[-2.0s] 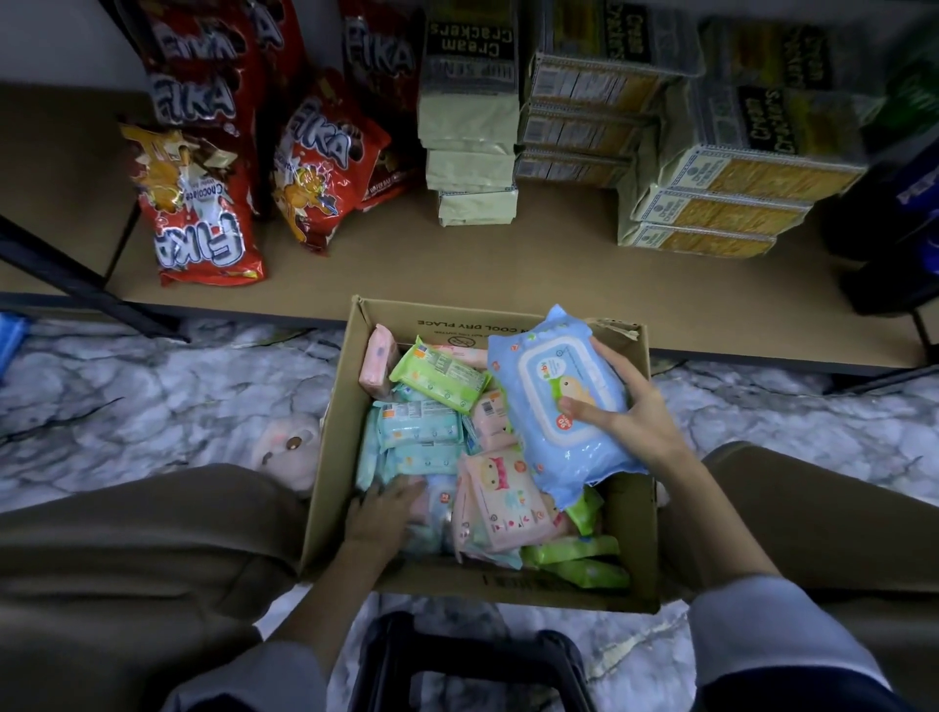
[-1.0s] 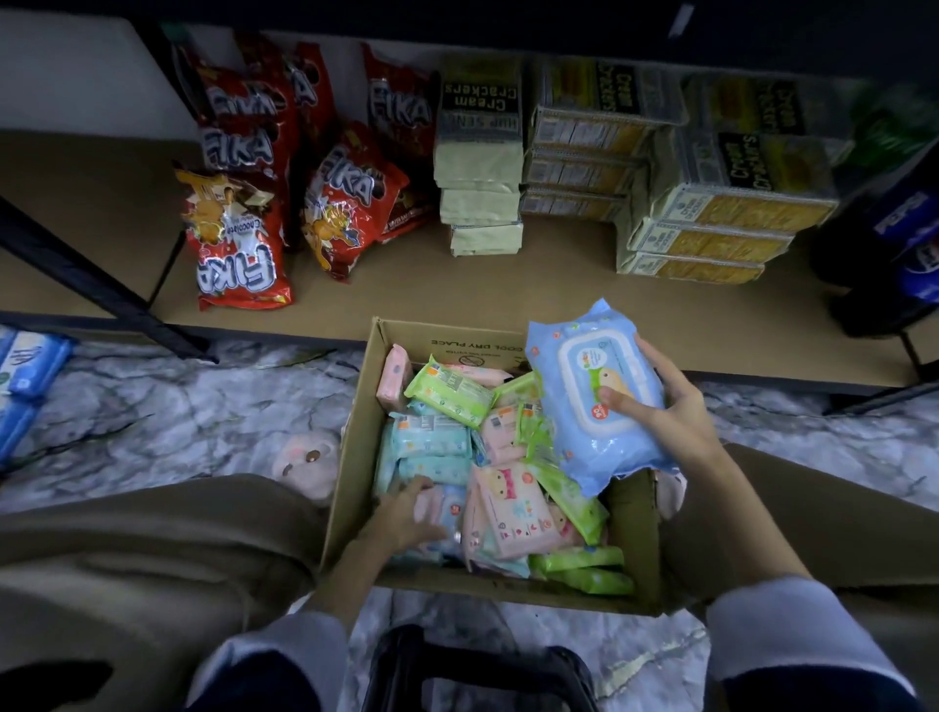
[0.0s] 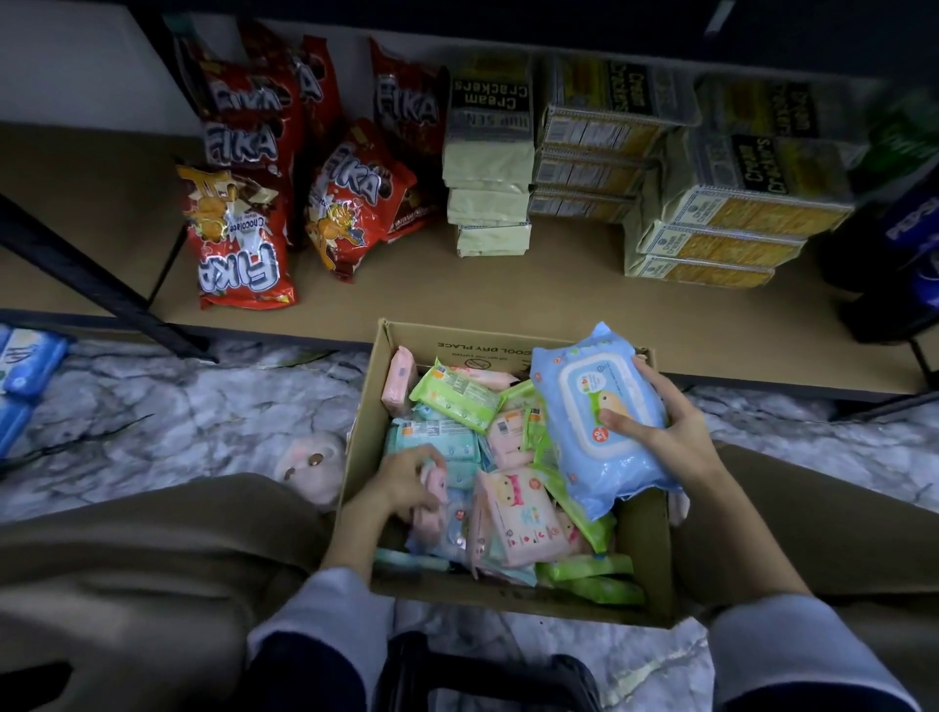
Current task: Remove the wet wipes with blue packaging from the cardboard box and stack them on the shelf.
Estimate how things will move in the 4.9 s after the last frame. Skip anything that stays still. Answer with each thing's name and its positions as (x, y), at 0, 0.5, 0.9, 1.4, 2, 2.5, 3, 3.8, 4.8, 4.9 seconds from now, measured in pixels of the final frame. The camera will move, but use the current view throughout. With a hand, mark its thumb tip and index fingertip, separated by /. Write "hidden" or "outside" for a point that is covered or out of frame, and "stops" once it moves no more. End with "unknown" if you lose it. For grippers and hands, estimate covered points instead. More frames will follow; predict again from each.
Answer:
large blue wet wipes pack: (602, 417) (618, 405) (576, 426) (570, 431) (575, 443) (707, 388) hidden outside outside outside
large blue wet wipes pack: (453, 526) (444, 526) (448, 527) (453, 525) (435, 514) (409, 350) hidden outside outside outside
small pink wet wipes pack: (431, 496) (482, 392) (482, 392) (482, 392) (482, 392) (482, 392) (482, 392) hidden hidden hidden
left hand: (433, 505)/(443, 472) (454, 504)/(449, 483) (460, 524)/(460, 491) (481, 535)/(469, 487) (447, 524)/(437, 465) (425, 339)/(374, 235) unknown
right hand: (603, 410)/(628, 360) (620, 398)/(651, 349) (577, 427)/(595, 375) (566, 433)/(584, 381) (574, 441)/(591, 378) (713, 389)/(773, 263) unknown

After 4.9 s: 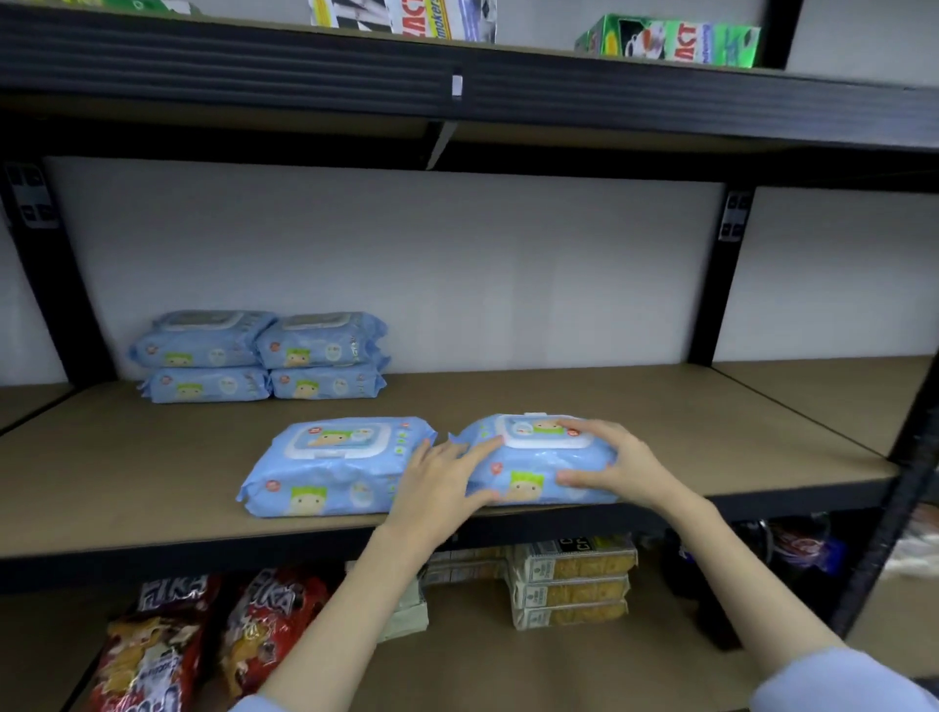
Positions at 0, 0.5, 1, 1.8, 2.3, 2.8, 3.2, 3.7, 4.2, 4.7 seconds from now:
large blue wet wipes pack: (534, 457) (548, 459) (548, 459) (548, 459) (548, 461) (604, 455) (601, 454) (610, 453) (603, 462) (599, 460)
left hand: (499, 484)/(498, 428) (305, 493)/(306, 434) (253, 500)/(254, 473) (344, 433)/(335, 408) (432, 432)/(435, 420) (541, 458)/(530, 429) (557, 478)/(542, 458) (504, 446)/(501, 455) (582, 424)/(576, 396) (557, 445)/(546, 413)
right hand: (553, 478)/(557, 418) (367, 496)/(366, 424) (426, 494)/(440, 465) (366, 429)/(381, 408) (516, 461)/(504, 429) (649, 457)/(641, 407) (685, 479)/(676, 442) (702, 460)/(706, 477) (622, 418)/(617, 392) (632, 451)/(643, 425)

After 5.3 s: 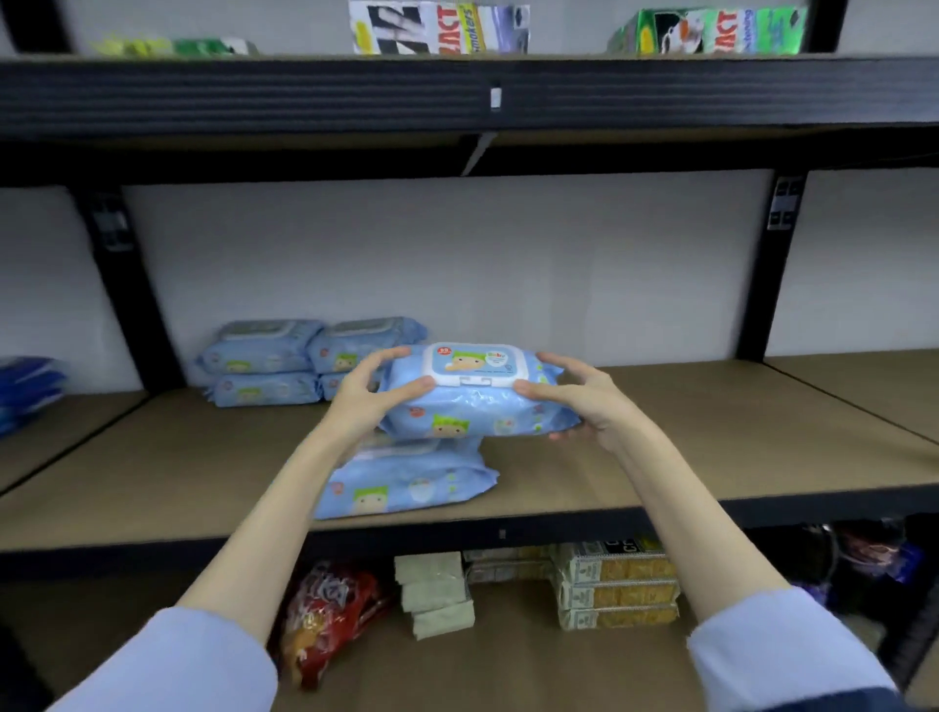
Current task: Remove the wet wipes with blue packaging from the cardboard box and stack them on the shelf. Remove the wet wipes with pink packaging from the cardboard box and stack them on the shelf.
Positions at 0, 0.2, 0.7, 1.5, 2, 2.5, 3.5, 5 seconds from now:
large blue wet wipes pack: (475, 391) (395, 397) (391, 413) (380, 410) (296, 388) (292, 378) (293, 377) hidden
large blue wet wipes pack: (401, 477) (401, 477) (401, 477) (382, 473) (296, 436) (292, 421) (293, 421) hidden
left hand: (436, 378)/(421, 348) (355, 389)/(338, 360) (338, 395)/(331, 374) (370, 500)/(352, 394) (280, 480)/(273, 378) (280, 427)/(278, 342) (276, 425)/(261, 360) outside
right hand: (515, 384)/(532, 352) (430, 392)/(455, 360) (423, 395)/(446, 381) (407, 503)/(402, 390) (314, 442)/(311, 353) (309, 428)/(313, 350) (310, 417)/(315, 349) outside

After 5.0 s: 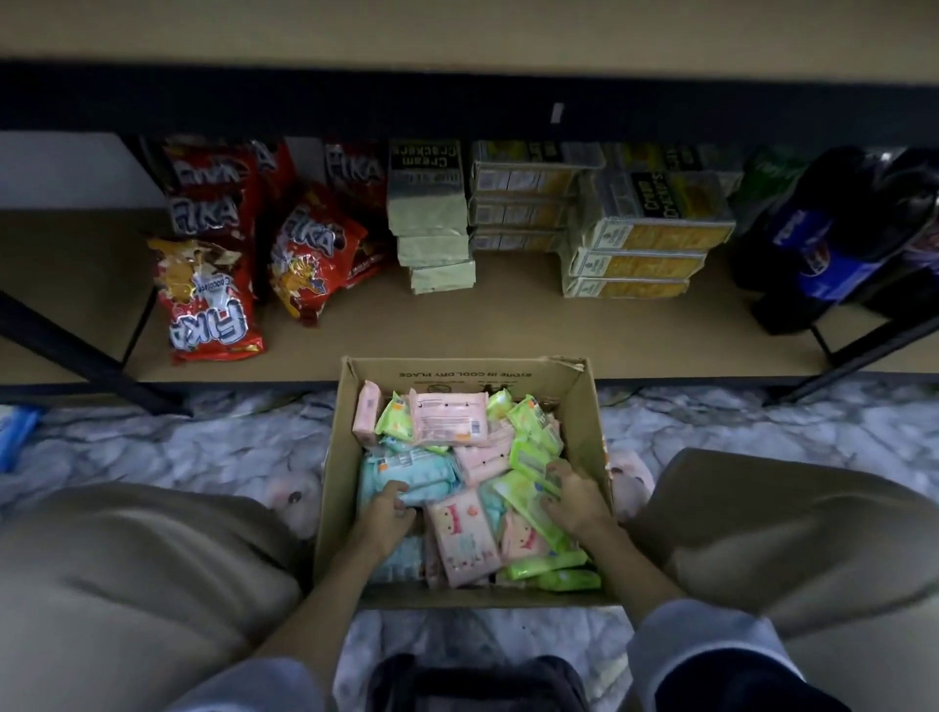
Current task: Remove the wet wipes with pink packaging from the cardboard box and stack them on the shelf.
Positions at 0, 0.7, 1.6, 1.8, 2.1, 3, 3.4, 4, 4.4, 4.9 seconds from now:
small pink wet wipes pack: (448, 417) (453, 412) (440, 359) (460, 271) outside outside outside outside outside (445, 0)
small pink wet wipes pack: (484, 457) (486, 450) (546, 372) (625, 300) (735, 36) outside outside outside outside outside
left hand: (408, 514)/(405, 493) (449, 432)/(435, 396) (453, 381)/(423, 327) (468, 298)/(430, 227) (473, 43)/outside (408, 27)/outside outside outside outside outside
right hand: (541, 497)/(547, 470) (493, 470)/(497, 412) (529, 413)/(572, 356) (584, 349)/(646, 266) (646, 131)/(738, 10) (654, 100)/outside outside outside (651, 16)/outside (561, 4)/outside

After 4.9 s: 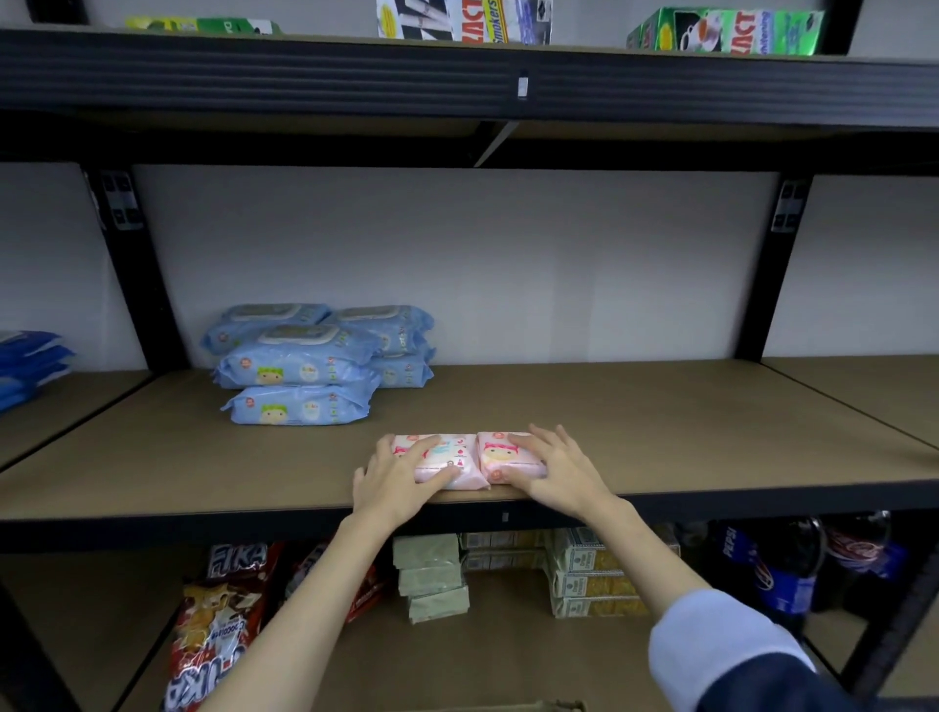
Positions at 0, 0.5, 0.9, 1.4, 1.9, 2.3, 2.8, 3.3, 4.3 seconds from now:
left hand: (453, 465)/(436, 434) (465, 448)/(470, 422) (468, 452)/(472, 432) (464, 445)/(450, 411) (435, 458)/(405, 431) (428, 509)/(405, 465) outside outside outside
right hand: (497, 469)/(507, 429) (502, 446)/(497, 423) (511, 453)/(509, 421) (501, 451)/(522, 414) (512, 460)/(534, 426) (520, 511)/(544, 462) outside outside outside

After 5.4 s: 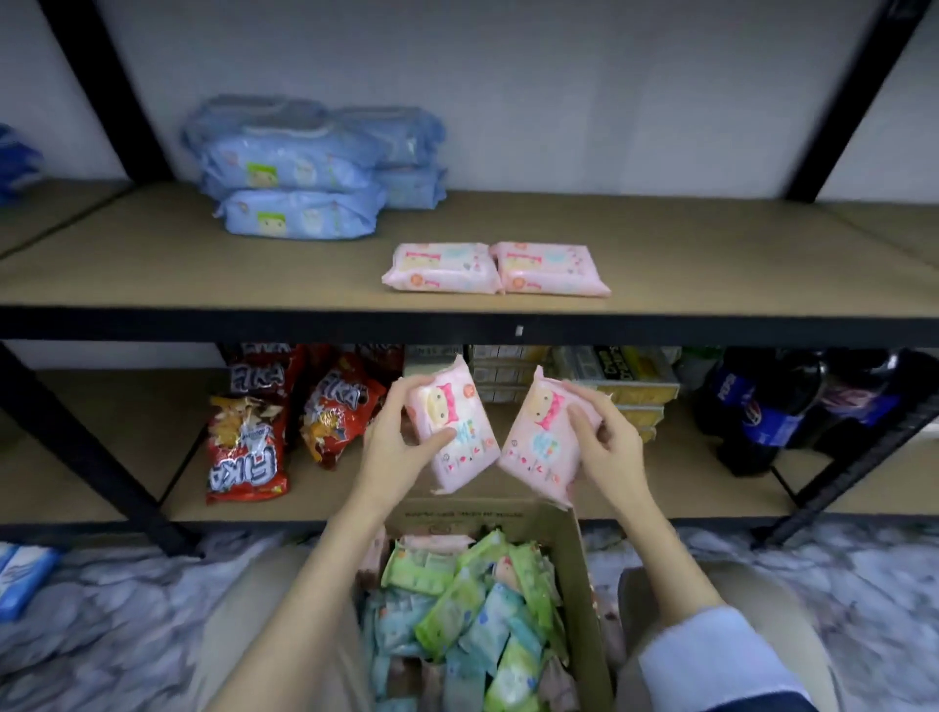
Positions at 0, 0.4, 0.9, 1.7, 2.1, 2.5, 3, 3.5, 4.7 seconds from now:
small pink wet wipes pack: (452, 426) (460, 248) (448, 230) (443, 227) (452, 224) (449, 227) (446, 226) (455, 225) (459, 230)
small pink wet wipes pack: (549, 436) (586, 270) (560, 248) (558, 239) (554, 233) (560, 234) (559, 233) (549, 232) (546, 238)
left hand: (451, 432)/(436, 385) (459, 262)/(432, 201) (459, 221)/(439, 204) (438, 244)/(414, 218) (454, 243)/(425, 220) (442, 273)/(409, 204) (433, 257)/(420, 219) (484, 259)/(462, 181) (468, 268)/(455, 214)
right hand: (572, 409)/(560, 387) (590, 246)/(615, 208) (552, 223)/(554, 214) (575, 253)/(529, 225) (566, 248)/(515, 227) (563, 288)/(592, 218) (560, 258)/(577, 224) (525, 274)/(554, 185) (523, 277)/(539, 218)

